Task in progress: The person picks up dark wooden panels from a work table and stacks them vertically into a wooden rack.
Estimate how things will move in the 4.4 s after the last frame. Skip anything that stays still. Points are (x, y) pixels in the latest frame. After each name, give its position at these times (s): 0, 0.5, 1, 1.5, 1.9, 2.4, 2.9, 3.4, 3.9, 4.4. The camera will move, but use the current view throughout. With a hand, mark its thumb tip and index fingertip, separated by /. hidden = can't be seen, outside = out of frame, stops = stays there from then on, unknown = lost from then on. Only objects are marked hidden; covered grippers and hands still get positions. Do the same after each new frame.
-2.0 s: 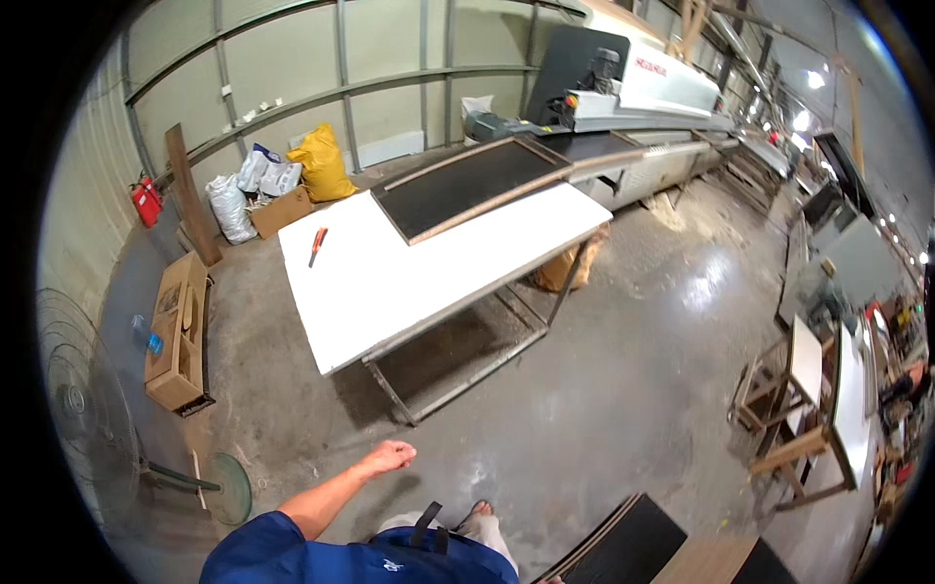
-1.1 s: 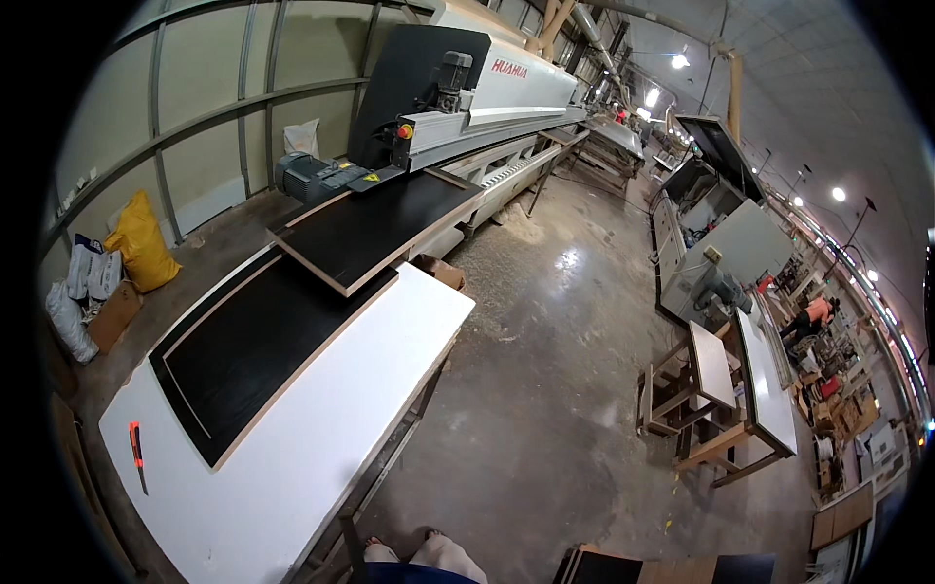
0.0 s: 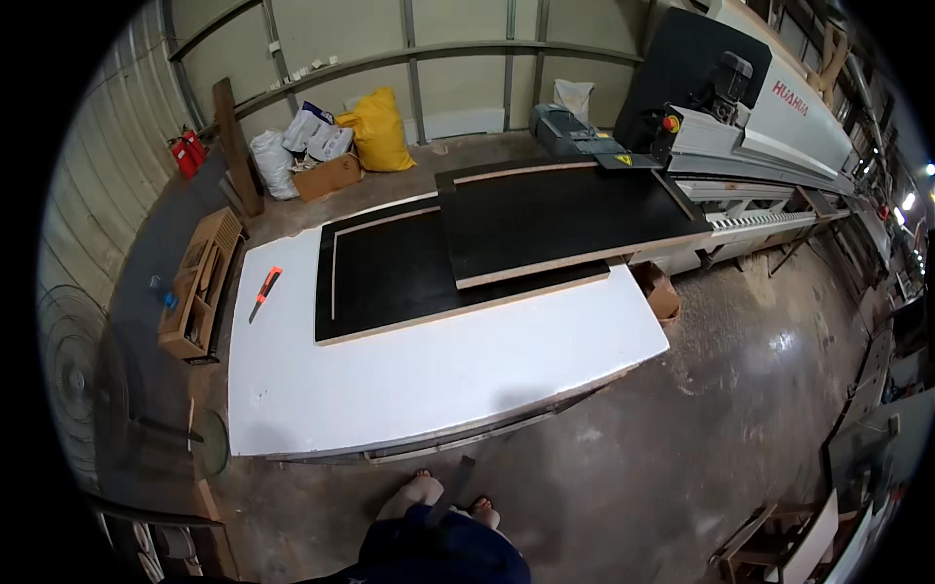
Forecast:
black wood-grain panel: (570, 216) (570, 216) (489, 172) (469, 222) (421, 126) (449, 105) (452, 224) (454, 212) (471, 201) (470, 190)
left hand: (351, 520)/(350, 523) (358, 450)/(356, 453) (485, 251)/(484, 250) (367, 336)/(367, 324) (287, 304)/(284, 307) (273, 262)/(273, 248) (302, 383)/(295, 350) (328, 379)/(315, 339) (324, 382)/(308, 343) (326, 363)/(314, 324)
right hand: (562, 531)/(556, 535) (583, 493)/(582, 498) (580, 312)/(591, 309) (620, 229)/(647, 223) (598, 176)/(612, 179) (605, 197)/(608, 186) (637, 320)/(645, 291) (604, 308)/(620, 270) (605, 294)/(616, 260) (597, 281)/(605, 247)

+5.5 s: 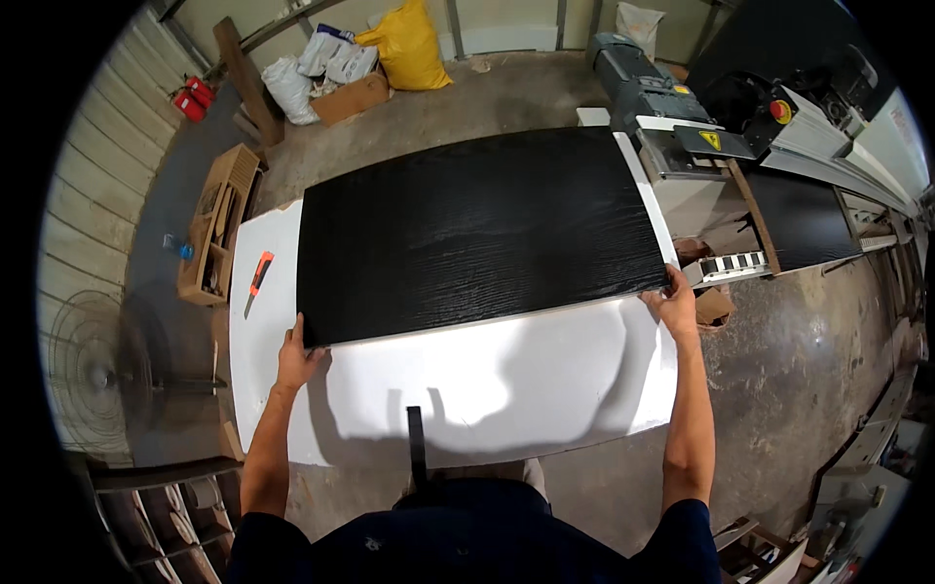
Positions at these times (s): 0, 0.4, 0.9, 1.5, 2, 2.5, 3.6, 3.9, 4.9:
black wood-grain panel: (479, 234) (465, 268) (386, 460) (380, 516) (440, 507) outside outside outside outside
left hand: (321, 352)/(297, 313) (296, 310)/(300, 307) (275, 346)/(282, 337) (278, 332)/(287, 322) (341, 294)/(343, 295) (403, 510)/(404, 487) (368, 567)/(364, 554) (365, 555)/(361, 546) (381, 571)/(376, 561)
right hand: (644, 293)/(665, 267) (647, 307)/(643, 309) (563, 529)/(565, 522) (521, 552)/(517, 548) (507, 555)/(495, 544) outside outside outside outside

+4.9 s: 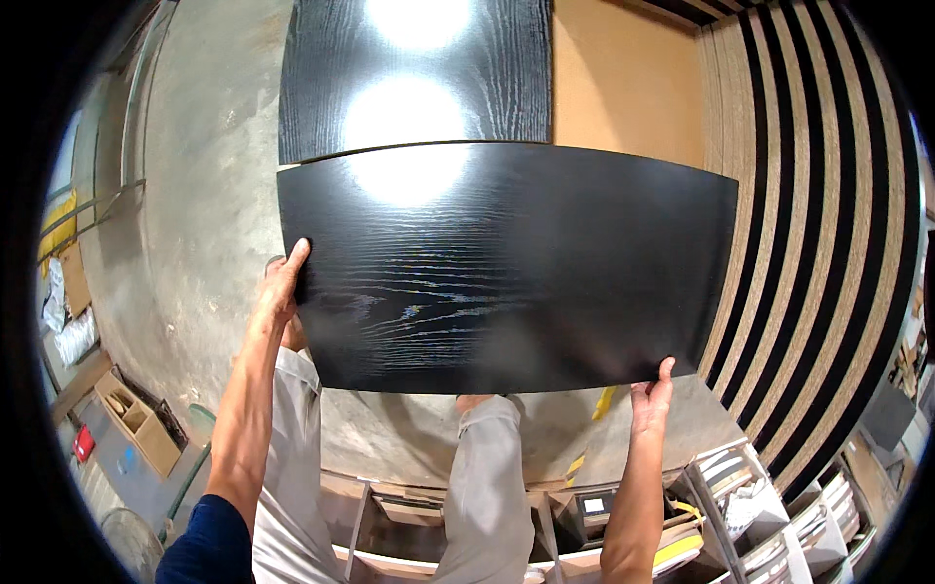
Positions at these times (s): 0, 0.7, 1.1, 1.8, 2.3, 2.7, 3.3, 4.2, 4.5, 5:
black wood-grain panel: (504, 270) (407, 250) (393, 262) (559, 293) (324, 357) (324, 357) hidden hidden hidden hidden
left hand: (303, 242)/(311, 256) (322, 235)/(326, 249) (323, 240)/(332, 250) (311, 262)/(316, 266) (304, 423)/(306, 405) (121, 359)/(129, 364) unknown
right hand: (672, 358)/(657, 350) (676, 360)/(655, 349) (674, 361)/(658, 350) (674, 359)/(658, 350) (540, 515)/(535, 517) (387, 499)/(389, 497) (156, 107)/(154, 135) unknown

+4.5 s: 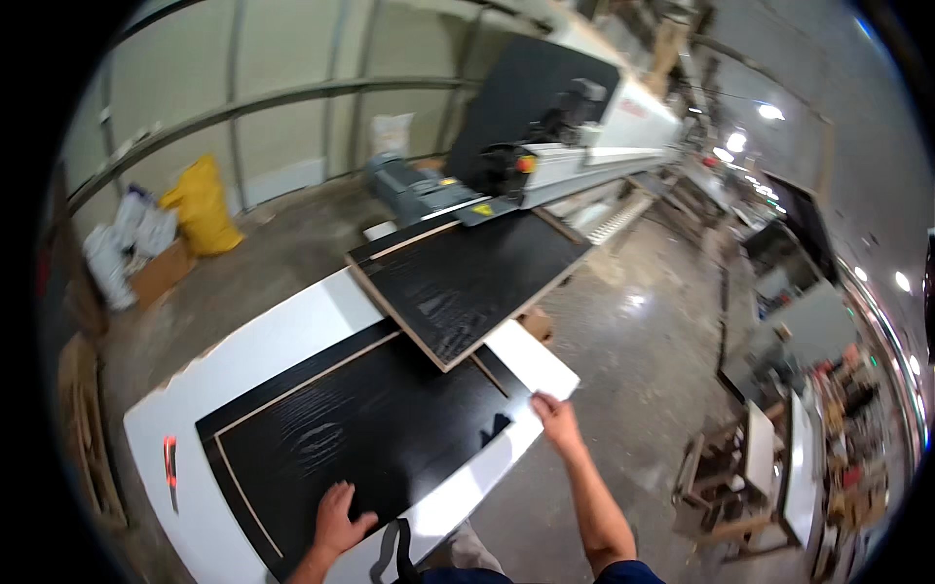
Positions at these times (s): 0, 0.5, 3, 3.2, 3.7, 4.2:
black wood-grain panel: (358, 438) (392, 457) hidden hidden hidden hidden
black wood-grain panel: (467, 277) (457, 266) (397, 494) (403, 494) (403, 501) (363, 498)
left hand: (367, 511)/(346, 484) (335, 334)/(309, 350) outside/(257, 564) outside/(256, 564) outside/(248, 561) (297, 583)/(244, 551)
right hand: (532, 402)/(535, 396) (549, 254)/(562, 249) (534, 432)/(540, 394) (533, 429)/(541, 391) (534, 429)/(545, 393) (541, 413)/(541, 392)

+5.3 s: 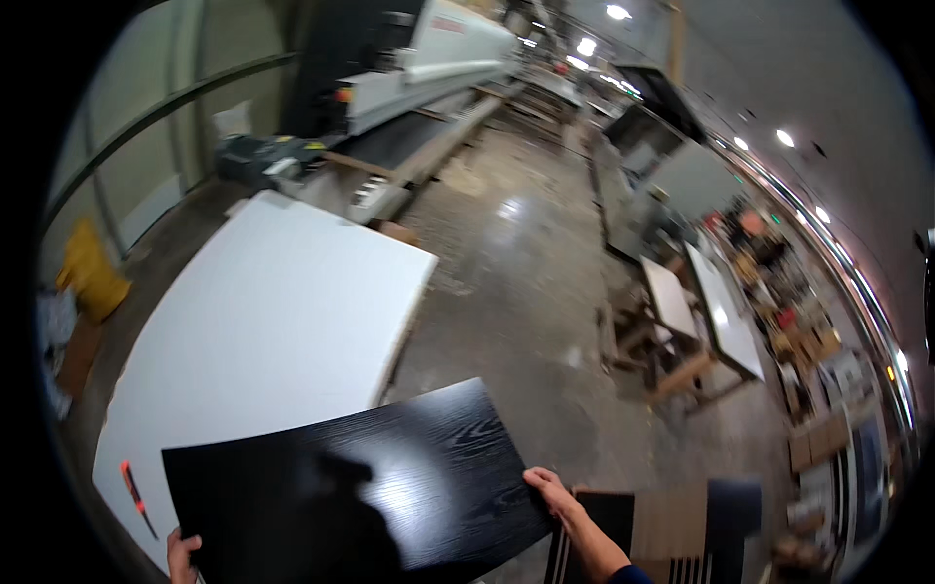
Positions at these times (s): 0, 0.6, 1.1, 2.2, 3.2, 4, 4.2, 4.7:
black wood-grain panel: (358, 496) (413, 553) outside outside outside stops
left hand: (198, 532)/(201, 525) (229, 469)/(226, 471) (397, 520)/(372, 513) outside outside outside outside outside
right hand: (523, 472)/(519, 476) (515, 575)/(509, 576) outside outside outside outside outside outside

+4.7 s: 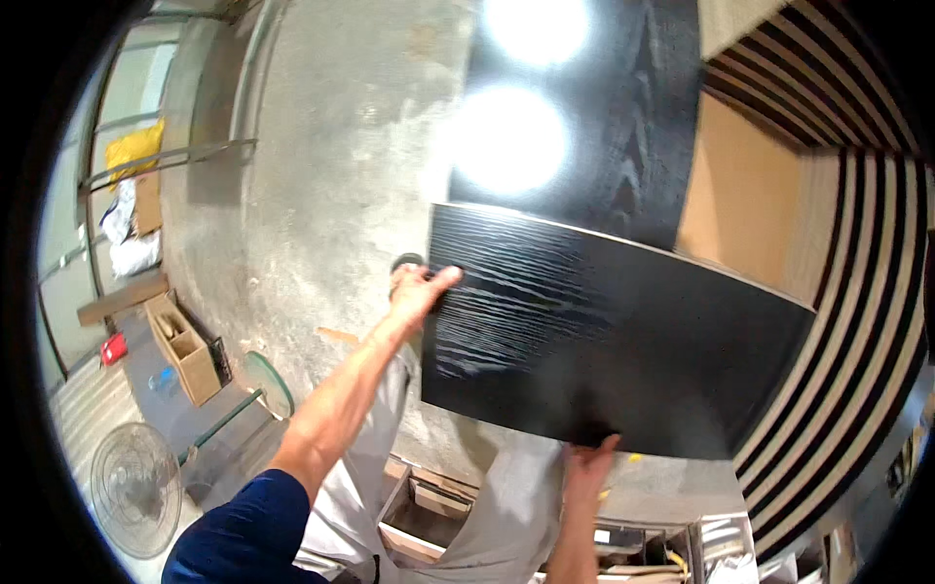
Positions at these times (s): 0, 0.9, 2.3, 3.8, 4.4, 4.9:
black wood-grain panel: (606, 336) (608, 341) (555, 346) (588, 327) stops
left hand: (448, 268)/(444, 276) (405, 229)/(433, 240) (470, 396)/(472, 382) (472, 471)/(481, 466) (423, 495)/(436, 491) (213, 351)/(222, 348)
right hand: (624, 436)/(610, 417) (580, 426)/(565, 415) (495, 209)/(524, 187) (561, 458)/(585, 431) (534, 495)/(553, 495) (332, 301)/(334, 329)

